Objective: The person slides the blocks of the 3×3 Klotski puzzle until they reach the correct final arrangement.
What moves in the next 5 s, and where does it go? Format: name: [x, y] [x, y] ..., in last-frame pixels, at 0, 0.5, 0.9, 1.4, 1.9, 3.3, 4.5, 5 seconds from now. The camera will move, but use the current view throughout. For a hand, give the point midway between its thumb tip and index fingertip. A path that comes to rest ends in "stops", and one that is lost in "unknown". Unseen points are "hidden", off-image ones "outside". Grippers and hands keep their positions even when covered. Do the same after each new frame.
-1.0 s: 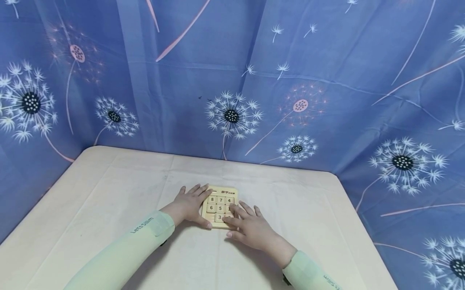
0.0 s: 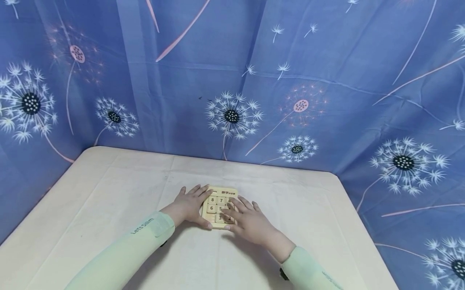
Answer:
right hand: [225, 218] [218, 213] [217, 212] [217, 213] [217, 215] [217, 220] [217, 212] [217, 204]

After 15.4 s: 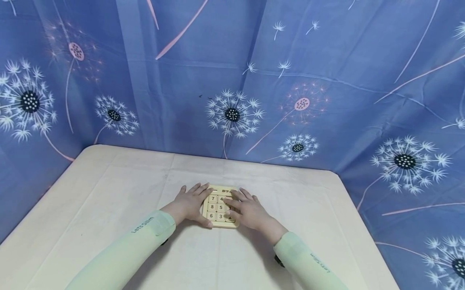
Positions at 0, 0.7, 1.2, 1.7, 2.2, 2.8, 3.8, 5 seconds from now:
right hand: [227, 205] [226, 205] [232, 211] [236, 216] unknown

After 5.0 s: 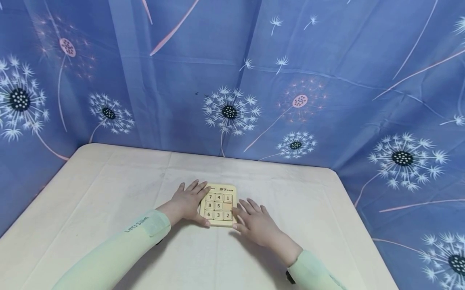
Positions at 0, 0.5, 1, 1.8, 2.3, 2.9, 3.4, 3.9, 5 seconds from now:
number 2 puzzle tile: [228, 216] [228, 216] [228, 214] [228, 207] stops
right hand: [234, 216] [233, 227] [232, 226] [231, 219] unknown

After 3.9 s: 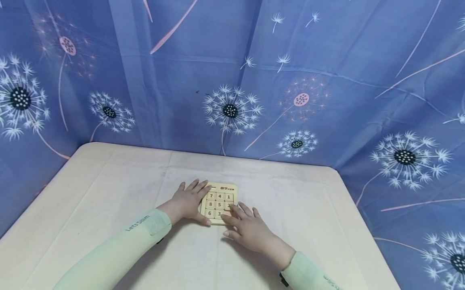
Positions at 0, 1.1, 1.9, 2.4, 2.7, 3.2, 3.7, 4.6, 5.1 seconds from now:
number 6 puzzle tile: [209, 213] [209, 213] [209, 213] [209, 213] [209, 213] [210, 214] [213, 214] [217, 214] [219, 215]
right hand: [225, 224] [235, 225] [235, 224] [229, 223] [220, 224] [215, 223] [220, 224] unknown

